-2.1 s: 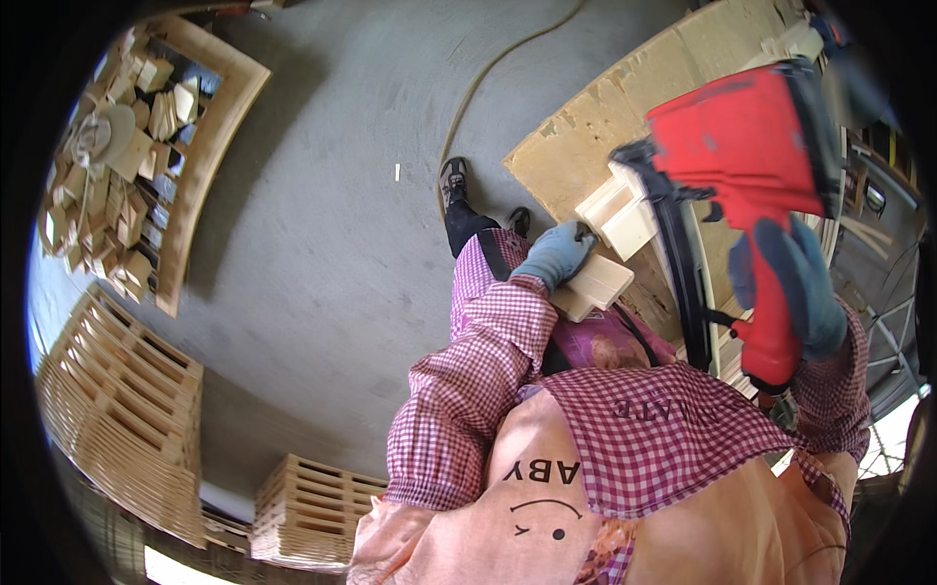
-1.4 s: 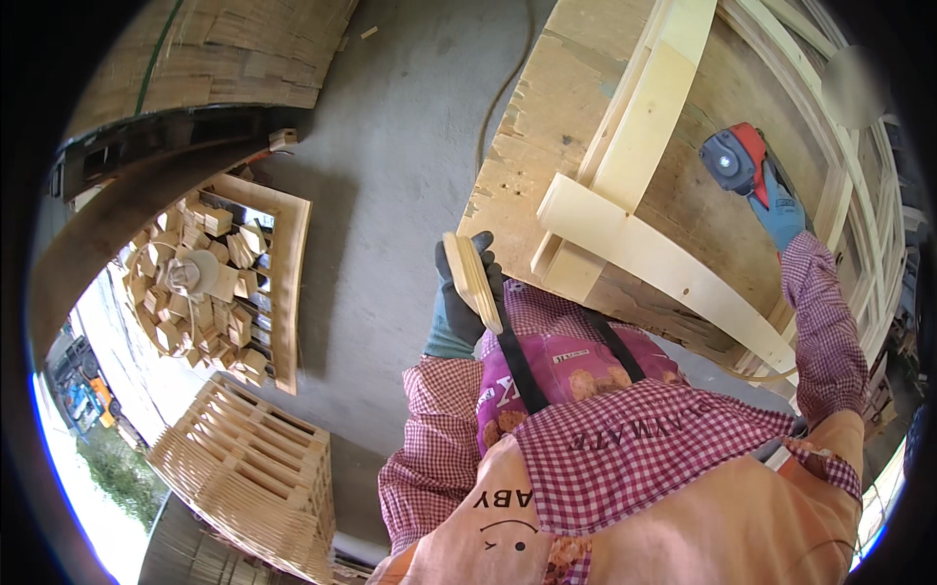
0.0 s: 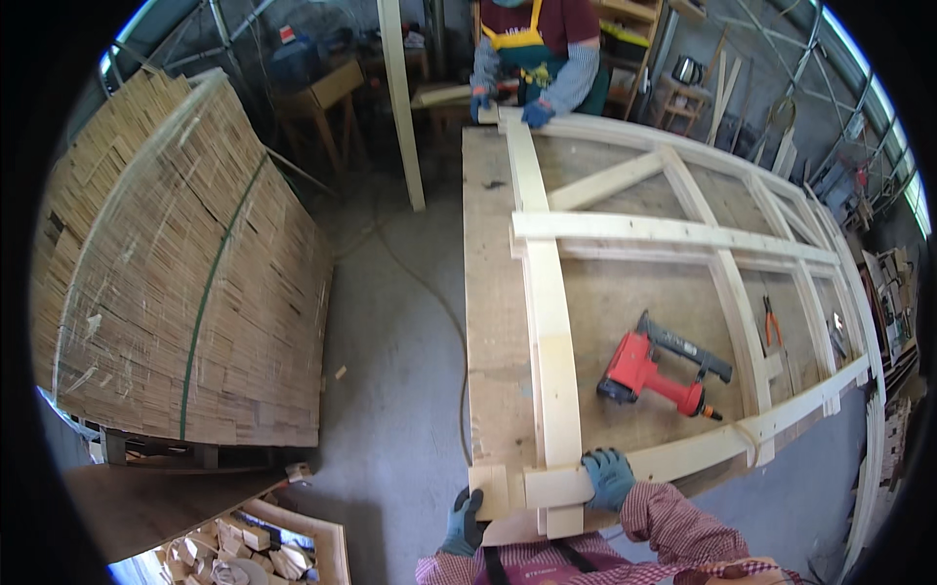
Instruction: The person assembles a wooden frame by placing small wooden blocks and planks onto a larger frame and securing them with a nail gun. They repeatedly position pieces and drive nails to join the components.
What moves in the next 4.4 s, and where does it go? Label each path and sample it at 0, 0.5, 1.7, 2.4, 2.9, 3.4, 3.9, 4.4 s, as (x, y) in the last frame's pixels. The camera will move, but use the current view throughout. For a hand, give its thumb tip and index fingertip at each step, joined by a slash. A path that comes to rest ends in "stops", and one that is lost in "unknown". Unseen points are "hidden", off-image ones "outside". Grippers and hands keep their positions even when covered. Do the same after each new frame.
long pale wooden rail plank: (725, 442) (694, 454) (673, 459) (668, 459) stops
left hand: (477, 492)/(484, 483) (486, 491)/(484, 481) (500, 490)/(488, 473) (534, 490)/(501, 468) (530, 492)/(491, 469) stops

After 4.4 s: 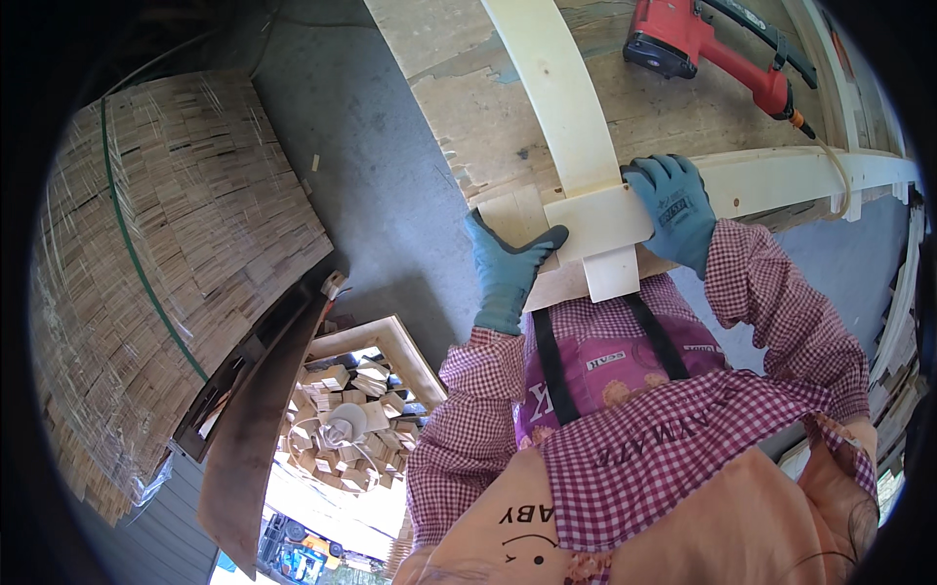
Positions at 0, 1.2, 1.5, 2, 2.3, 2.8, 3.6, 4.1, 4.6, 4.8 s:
stepped wooden spacer block: (514, 222) (512, 223) (509, 220) (508, 221) (509, 221) (516, 221) (515, 219) (523, 227) (478, 178) (491, 162)
left hand: (558, 230)/(495, 208) (557, 231)/(495, 208) (548, 229)/(489, 206) (548, 230)/(491, 206) (548, 231)/(491, 209) (562, 229)/(499, 206) (559, 223)/(496, 204) (495, 211)/(494, 201) (470, 168)/(445, 162) (481, 152)/(446, 139)
right hand: (644, 215)/(631, 172) (692, 216)/(667, 160) (689, 216)/(666, 162) (688, 218)/(665, 162) (689, 218)/(666, 163) (680, 232)/(664, 157) (638, 227)/(626, 177) (637, 223)/(628, 176) (644, 218)/(633, 170) (646, 218)/(635, 171)

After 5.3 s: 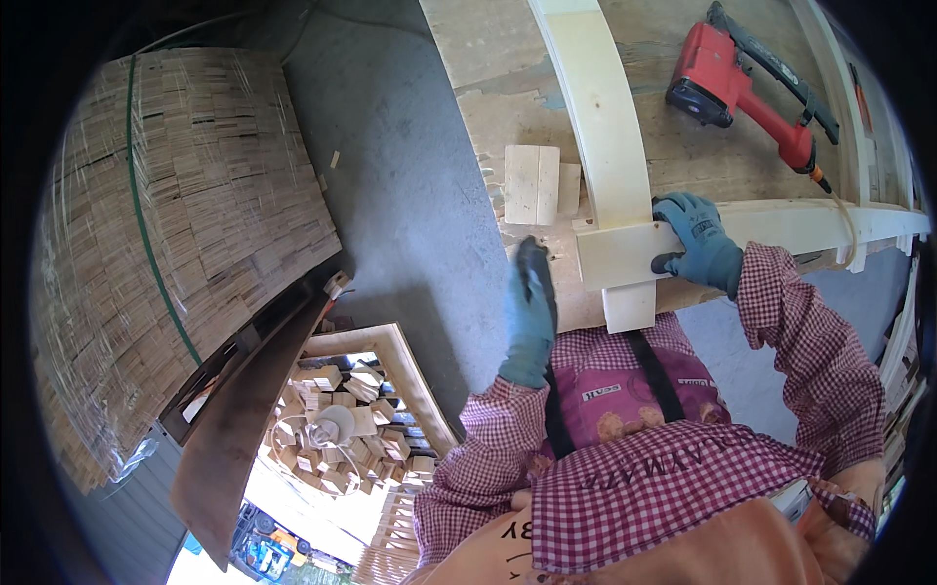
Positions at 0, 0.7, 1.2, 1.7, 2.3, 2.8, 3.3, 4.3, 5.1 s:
red pneumatic nail gun: (744, 94) (744, 94) (744, 94) (744, 94) (744, 94) (730, 74) (804, 235) (738, 310) (745, 299)
long pale wooden rail plank: (764, 227) (749, 230) (740, 219) (739, 227) (745, 224) (851, 224) stops
left hand: (526, 258)/(525, 240) (563, 253)/(558, 240) (547, 219)/(556, 221) (549, 217)/(556, 220) (553, 219)/(549, 217) (560, 222)/(562, 221) (561, 212)/(569, 219) (564, 205)/(568, 214) (567, 203)/(576, 214)
right hand: (659, 264)/(656, 214) (650, 266)/(650, 217) (648, 262)/(647, 202) (653, 327)/(669, 288) (771, 192)/(795, 153) (748, 108)/(752, 61) (828, 305)/(820, 309) (734, 370)/(731, 368) (754, 368)/(752, 364)

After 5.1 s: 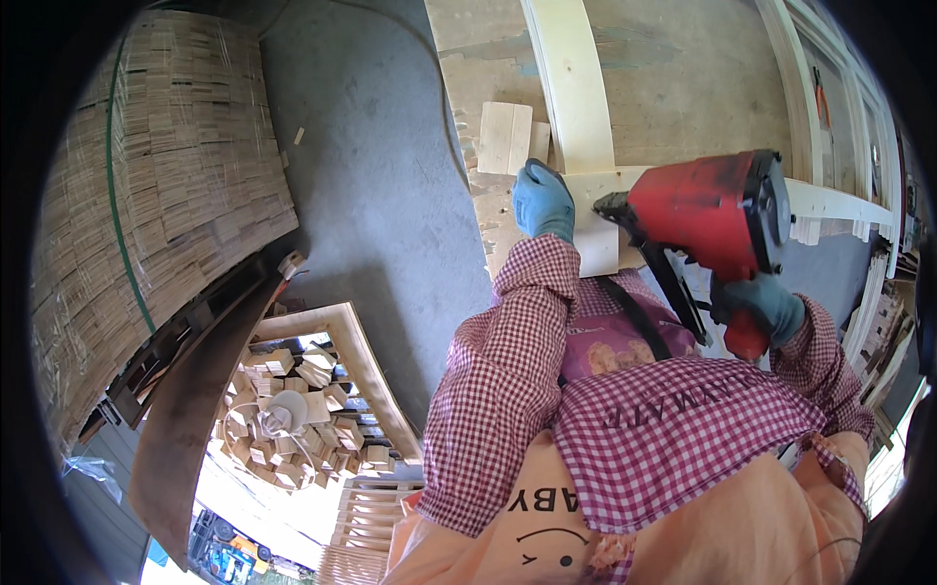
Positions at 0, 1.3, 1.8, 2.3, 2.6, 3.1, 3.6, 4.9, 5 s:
red pneumatic nail gun: (706, 237) (787, 124) (776, 113) (796, 130) stops
left hand: (532, 161)/(539, 175) (436, 184)/(448, 197) (409, 190)/(412, 200) (426, 170)/(407, 174) (672, 187)/(667, 158) (790, 340)/(806, 326) (820, 307)/(828, 293) (866, 201)/(861, 182) (864, 202)/(861, 183)
right hand: (720, 305)/(717, 303) (794, 112)/(779, 129) (794, 113)/(787, 106) (826, 295)/(841, 284) (754, 358)/(764, 347) (720, 423)/(718, 420) (791, 371)/(792, 365) (887, 291)/(887, 286) (887, 281)/(888, 276)

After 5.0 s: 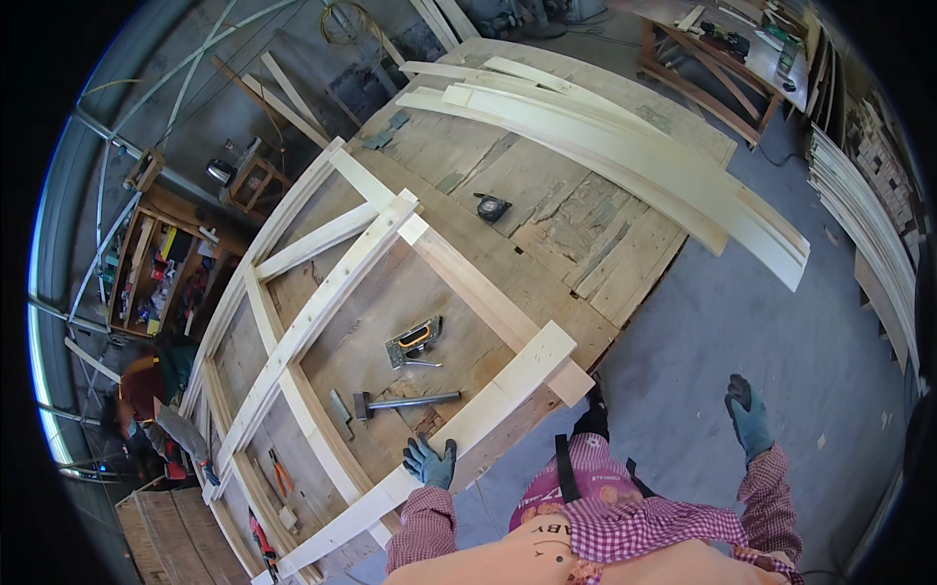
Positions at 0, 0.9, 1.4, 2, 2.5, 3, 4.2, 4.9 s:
long thin pale wooden board: (651, 149) (625, 153) (599, 158) (587, 98) (623, 44) (648, 77) (642, 147) (636, 148)
single strip of metal staples: hidden hidden hidden hidden hidden (593, 167) (589, 203) (595, 268)
left hand: (453, 444)/(417, 435) (553, 366)/(517, 369) (647, 165)/(657, 175) (530, 78)/(532, 79) (632, 4)/(637, 9) (732, 76)/(730, 88) (593, 250)/(574, 242) (601, 295)/(604, 298)
right hand: (732, 400)/(737, 376) (770, 284)/(779, 243) (798, 278)/(790, 235) (743, 99)/(699, 63) unknown

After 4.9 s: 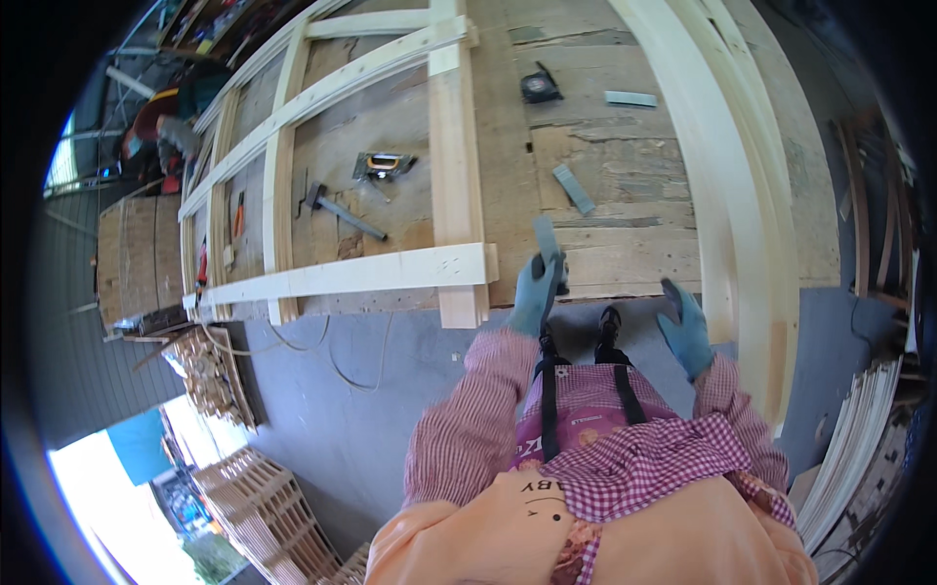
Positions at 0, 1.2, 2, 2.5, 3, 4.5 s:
single strip of metal staples: (546, 240) (229, 439) (174, 361) hidden hidden hidden
bunch of metal staple strips: (298, 189) (298, 189) (242, 325) (235, 268) (242, 236) (250, 266)
left hand: (558, 259)/(562, 262) (269, 436)/(274, 434) (205, 363)/(207, 359) (190, 326)/(189, 321) (205, 273)/(202, 264) (207, 307)/(206, 305)
right hand: (659, 312)/(670, 281) (238, 269)/(247, 265) (206, 353)/(208, 348) (189, 286)/(194, 287) (198, 253)/(203, 253) (209, 278)/(211, 272)

